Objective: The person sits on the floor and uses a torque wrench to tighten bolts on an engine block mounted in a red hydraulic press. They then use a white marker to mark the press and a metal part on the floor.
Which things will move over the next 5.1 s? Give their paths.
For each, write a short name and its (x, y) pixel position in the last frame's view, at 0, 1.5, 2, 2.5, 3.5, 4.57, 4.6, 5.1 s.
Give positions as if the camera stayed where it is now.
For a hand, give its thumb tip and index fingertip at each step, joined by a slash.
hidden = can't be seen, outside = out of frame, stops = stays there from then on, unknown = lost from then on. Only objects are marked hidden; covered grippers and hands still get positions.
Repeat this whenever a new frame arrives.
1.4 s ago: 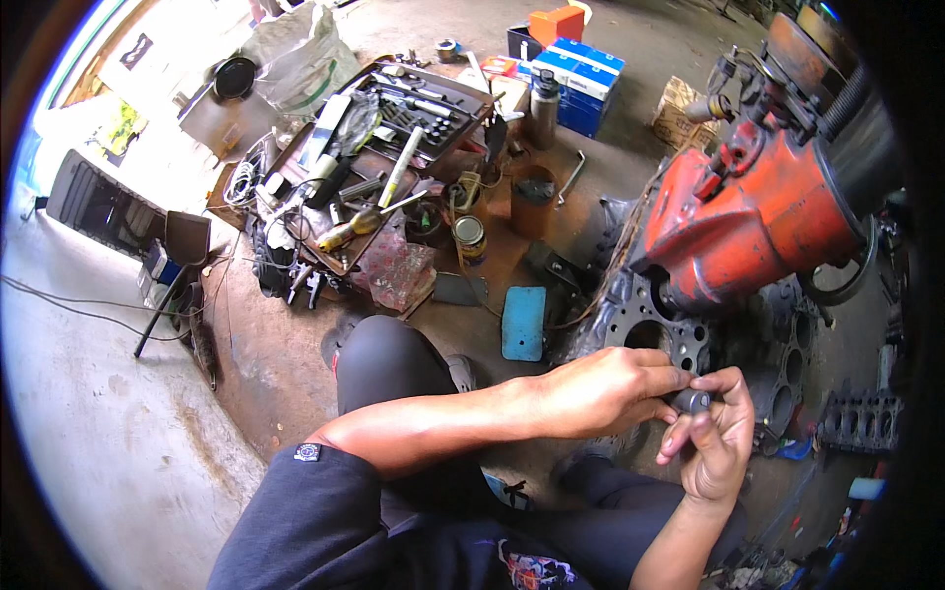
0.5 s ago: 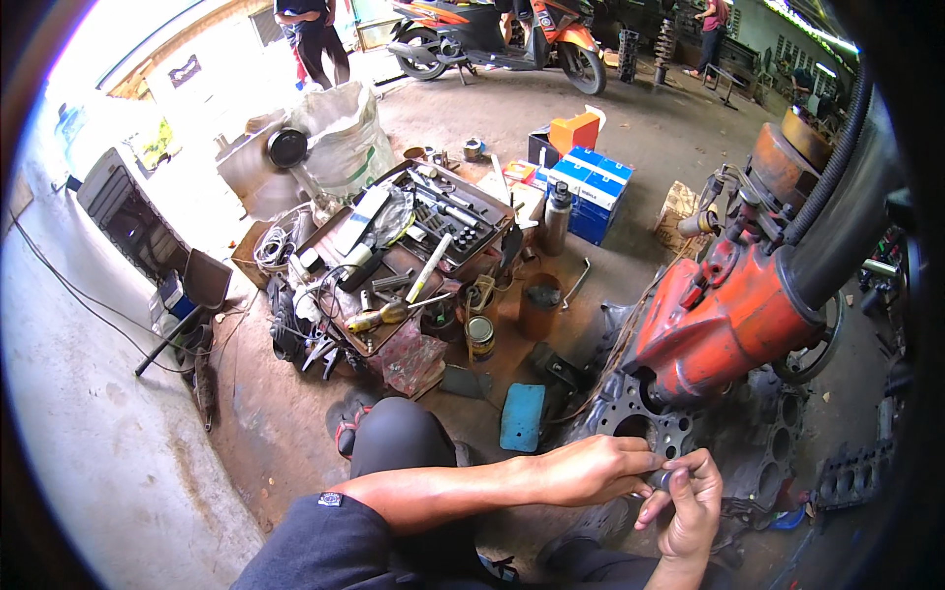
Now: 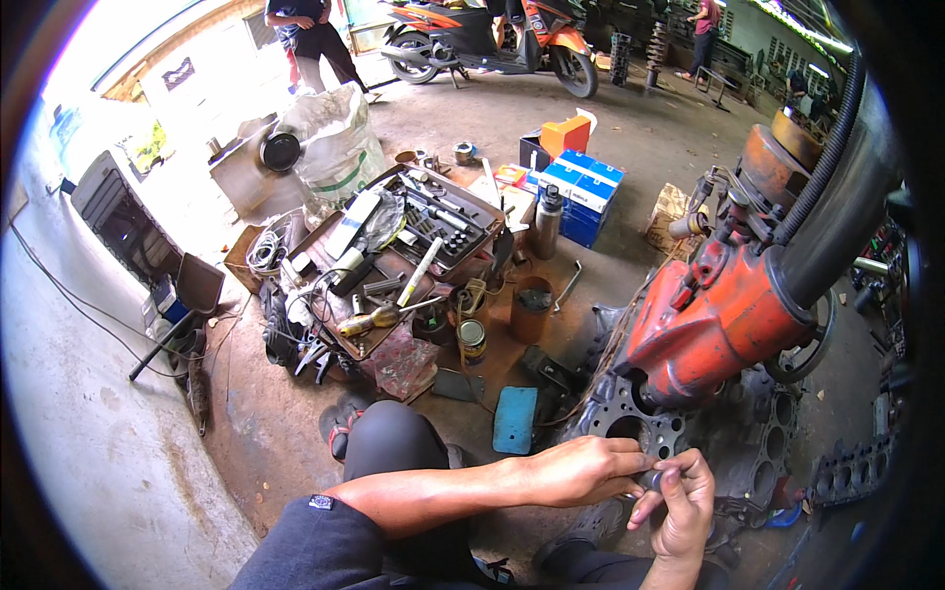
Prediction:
left hand: (632, 495)/(654, 465) (652, 480)/(632, 497) (650, 482)/(634, 499) stops
right hand: (676, 466)/(667, 472) (601, 492)/(656, 436) (603, 495)/(649, 447) (601, 496)/(649, 449) (602, 497)/(650, 450) (599, 498)/(651, 442) (599, 498)/(652, 441) (599, 499)/(648, 451)

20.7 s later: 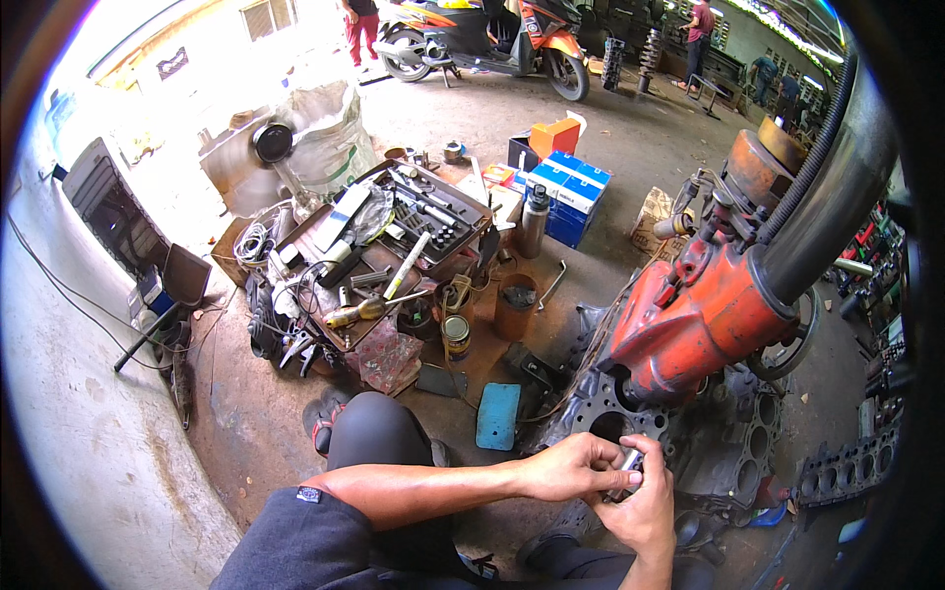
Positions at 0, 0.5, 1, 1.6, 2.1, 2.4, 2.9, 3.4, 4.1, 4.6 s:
cylindrical metal micrometer tool: (629, 469) (629, 469) (629, 469) (627, 471) (627, 469) (624, 459) (526, 306) (367, 188) (397, 185) (421, 160)
left hand: (637, 481)/(607, 491) (635, 482)/(607, 492) (631, 484)/(607, 492) (634, 482)/(596, 491) (634, 480)/(596, 490) (633, 465)/(613, 478) (543, 305)/(545, 320) (402, 187)/(388, 207) (430, 205)/(406, 208) (433, 177)/(420, 177)
right hand: (583, 495)/(629, 442) (581, 496)/(628, 442) (577, 502)/(627, 443) (574, 505)/(627, 442) (574, 502)/(627, 440) (584, 503)/(655, 418) (698, 538)/(716, 519) (633, 572)/(705, 558) (633, 556)/(705, 538) (656, 544)/(705, 527)

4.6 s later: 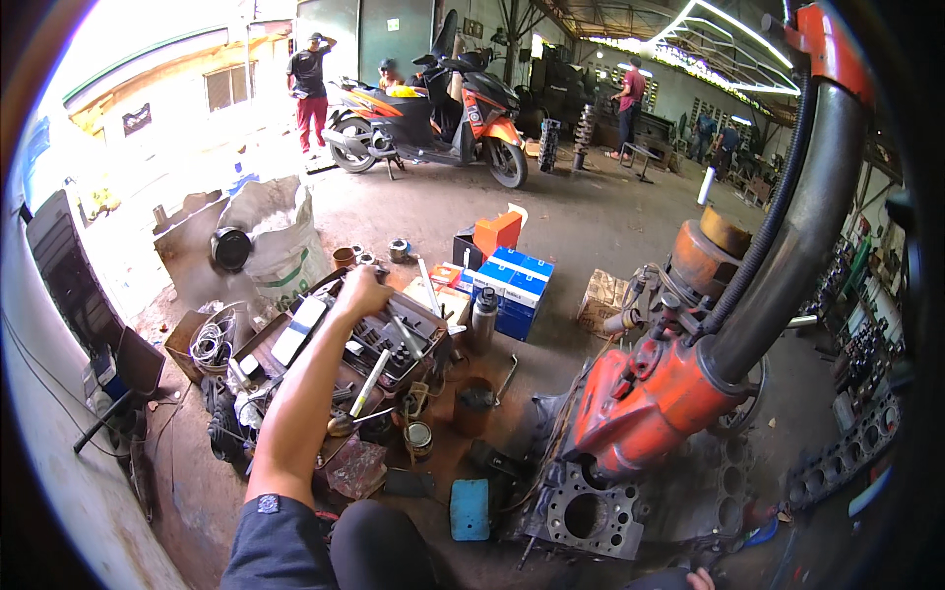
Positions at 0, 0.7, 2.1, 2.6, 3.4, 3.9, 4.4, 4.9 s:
cylindrical metal micrometer tool: (376, 274) (554, 522) (570, 513) (566, 514) stops
slim dark hex driver: hidden outside (535, 585) stops
left hand: (389, 292)/(376, 291) (551, 550)/(554, 532) (573, 513)/(559, 499) (575, 515)/(560, 501) stops
right hand: outside/(695, 568) (513, 555)/(519, 557) (533, 540)/(543, 531) (530, 538)/(544, 529) (527, 539)/(540, 529) stops

